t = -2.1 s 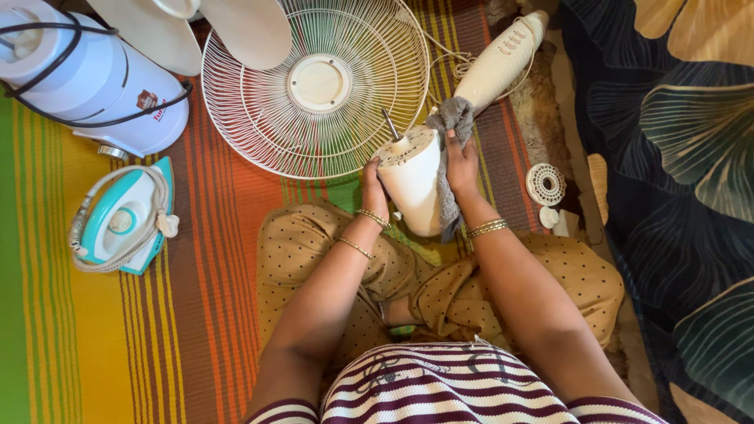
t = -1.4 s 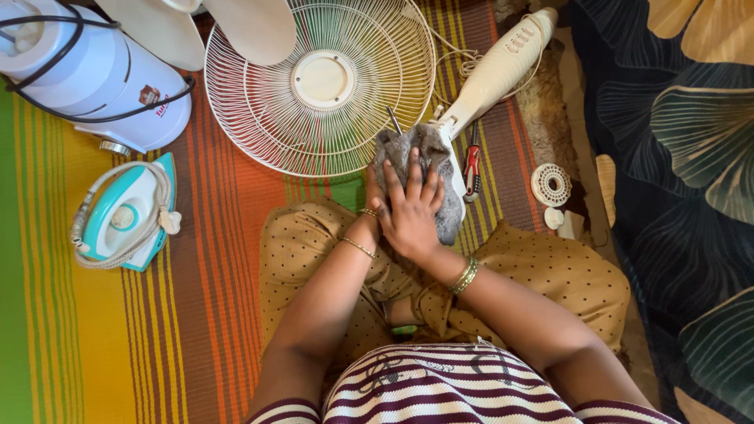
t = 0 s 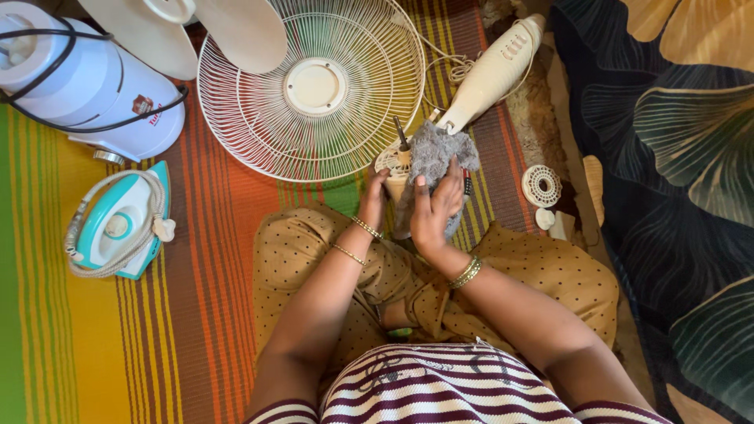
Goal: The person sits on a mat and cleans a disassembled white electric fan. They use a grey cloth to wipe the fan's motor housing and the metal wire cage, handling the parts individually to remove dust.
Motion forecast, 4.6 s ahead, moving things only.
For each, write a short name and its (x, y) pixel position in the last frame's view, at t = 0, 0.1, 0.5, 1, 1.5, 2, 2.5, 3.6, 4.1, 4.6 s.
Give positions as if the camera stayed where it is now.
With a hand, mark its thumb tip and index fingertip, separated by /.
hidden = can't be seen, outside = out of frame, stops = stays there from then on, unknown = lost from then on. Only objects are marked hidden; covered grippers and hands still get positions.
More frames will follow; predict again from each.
white fan motor housing with stand: (401, 167) (397, 167) (404, 162) (417, 168) (412, 164) (412, 166) (397, 156) (403, 153) (399, 154) (408, 159)
grey cloth: (438, 155) (437, 154) (445, 156) (458, 136) (448, 146) (441, 166) (419, 179) (424, 184) (421, 181) (434, 184)
left hand: (384, 169)/(387, 152) (386, 169)/(386, 148) (399, 177)/(385, 145) (394, 170)/(383, 142) (407, 175)/(382, 140) (403, 172)/(380, 139) (402, 169)/(376, 138) (403, 172)/(371, 136) stops
right hand: (418, 178)/(453, 158) (421, 180)/(454, 159) (418, 179)/(440, 155) (467, 140)/(470, 133) (455, 155)/(458, 156) (457, 149)/(466, 136) (427, 174)/(436, 161) (434, 163)/(436, 150) (425, 171)/(436, 159) (446, 147)/(453, 132)

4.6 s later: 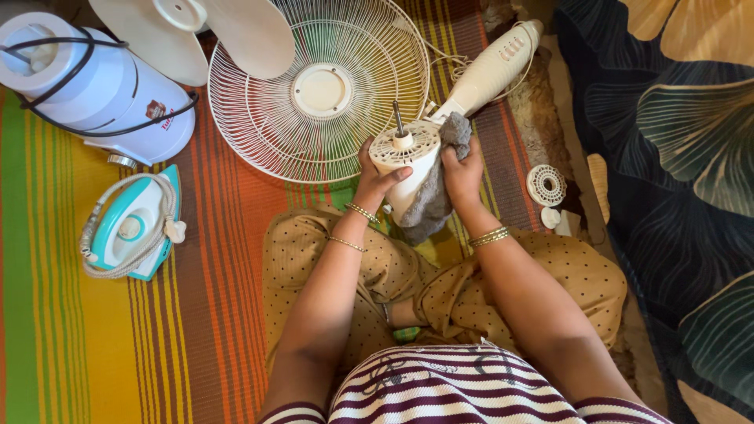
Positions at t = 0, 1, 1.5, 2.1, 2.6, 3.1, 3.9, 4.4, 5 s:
left hand: (405, 171)/(370, 139) (408, 170)/(373, 138) (405, 168)/(373, 138) (407, 167)/(372, 137) (405, 169)/(367, 140) (404, 169)/(368, 139) (392, 160)/(375, 137) (396, 164)/(378, 138) (406, 168)/(379, 138)
right hand: (447, 146)/(454, 132) (440, 157)/(455, 147) (439, 152)/(441, 138) (420, 172)/(437, 163) (444, 151)/(451, 138) (446, 145)/(450, 130) (430, 145)/(470, 141) (437, 148)/(451, 138) (442, 148)/(453, 138)

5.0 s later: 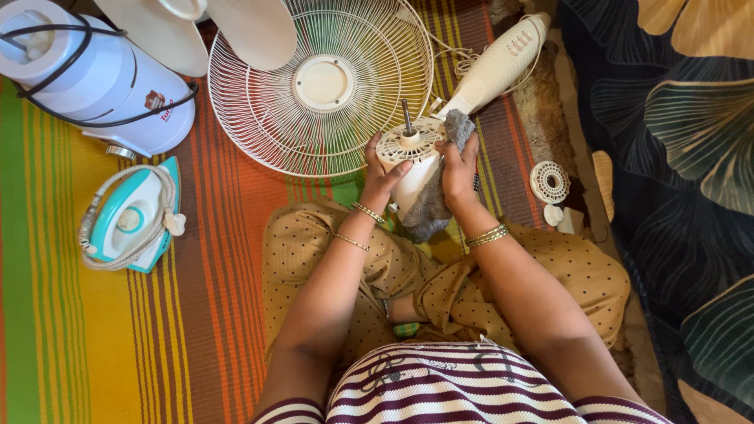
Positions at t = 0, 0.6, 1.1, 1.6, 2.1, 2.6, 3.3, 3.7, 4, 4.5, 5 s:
white fan motor housing with stand: (416, 155) (418, 157) (419, 153) (420, 154) (417, 150) (409, 146) (442, 165) (447, 173) (442, 168) (440, 167) (458, 155)
grey cloth: (432, 191) (431, 189) (430, 188) (432, 188) (447, 145) (427, 158) (465, 212) (490, 151) (501, 156) (502, 222) (551, 198)
left hand: (406, 165)/(379, 133) (414, 167)/(398, 137) (416, 163)/(398, 137) (406, 157)/(400, 137) (403, 156)/(399, 133) (402, 157)/(402, 136) (430, 185)/(428, 156) (450, 220)/(450, 188) (444, 212)/(442, 181) (443, 210)/(426, 170) (437, 225)/(413, 221)
right hand: (443, 144)/(454, 134) (440, 145)/(450, 135) (439, 145)/(450, 137) (441, 146)/(452, 136) (438, 162)/(453, 140) (418, 166)/(436, 143) (476, 135)/(468, 129) (467, 135)/(464, 131) (479, 135)/(486, 127) (458, 153)/(485, 144) (484, 148)/(507, 141)

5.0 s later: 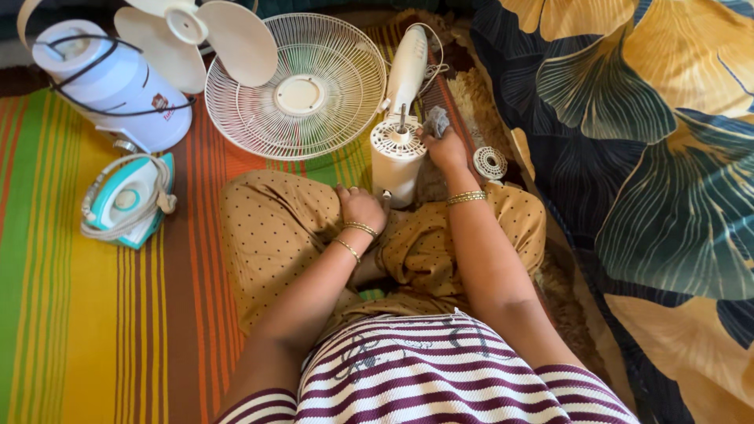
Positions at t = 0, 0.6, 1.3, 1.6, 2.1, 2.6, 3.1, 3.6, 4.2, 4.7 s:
white fan motor housing with stand: (398, 141) (394, 146) (386, 157) (386, 155) (382, 153) (386, 153) (386, 149) (375, 153) (377, 159) (381, 160)
grey cloth: (437, 124) (422, 131) (409, 134) (418, 118) (401, 105) stops
left hand: (386, 201)/(368, 202) (371, 182)/(372, 180) (386, 174)/(374, 143) (384, 179)/(376, 151) (382, 182)/(373, 148) (384, 187)/(377, 153) (377, 180)/(375, 154) (294, 140)/(269, 119) (337, 172)/(328, 157) (332, 167)/(331, 167)
right hand: (416, 132)/(437, 130) (416, 139)/(435, 120) (410, 146)/(415, 134) (432, 134)/(462, 113) (406, 240)/(411, 234) (403, 213)/(403, 213) (435, 124)/(443, 115) (376, 158)/(385, 117) (380, 163)/(378, 141) (382, 164)/(382, 143)

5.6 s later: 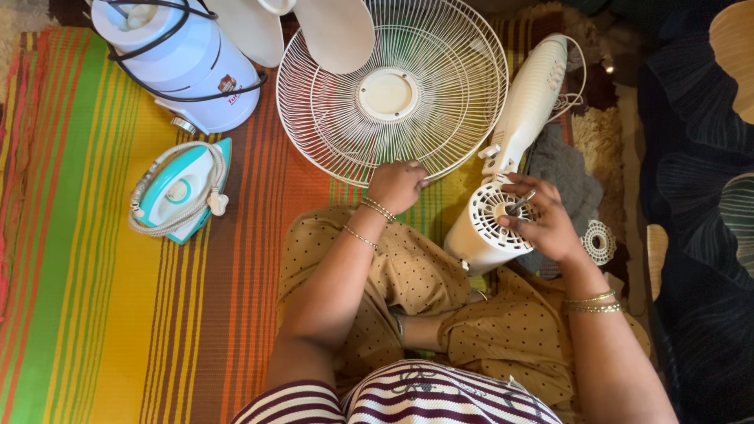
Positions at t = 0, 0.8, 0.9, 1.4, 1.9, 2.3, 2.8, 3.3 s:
white wire fan grille with solid centre cap: (388, 94) (387, 83) (387, 81) (367, 67) (365, 64) (368, 68) (375, 71) (381, 93)
white wire fan grille with open centre: hidden (377, 104) (377, 104) (377, 104) (354, 93) (356, 97) (354, 137) (354, 137)
left hand: (420, 181)/(423, 185) (421, 149)/(410, 138) (421, 146)/(406, 129) (349, 111)/(267, 127) (341, 111)/(289, 123) (350, 120)/(342, 138) (380, 127)/(367, 157) (381, 137)/(365, 174)

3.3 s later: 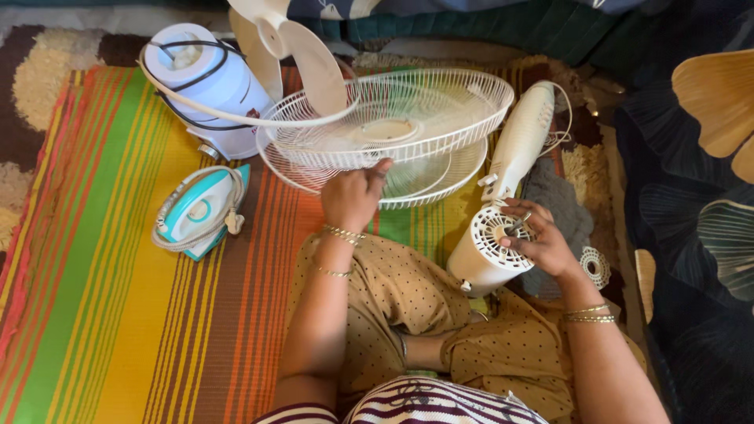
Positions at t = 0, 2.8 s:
white wire fan grille with solid centre cap: (386, 125) (333, 54)
white wire fan grille with open centre: (375, 159) (333, 129)
left hand: (387, 162)/(371, 196) outside

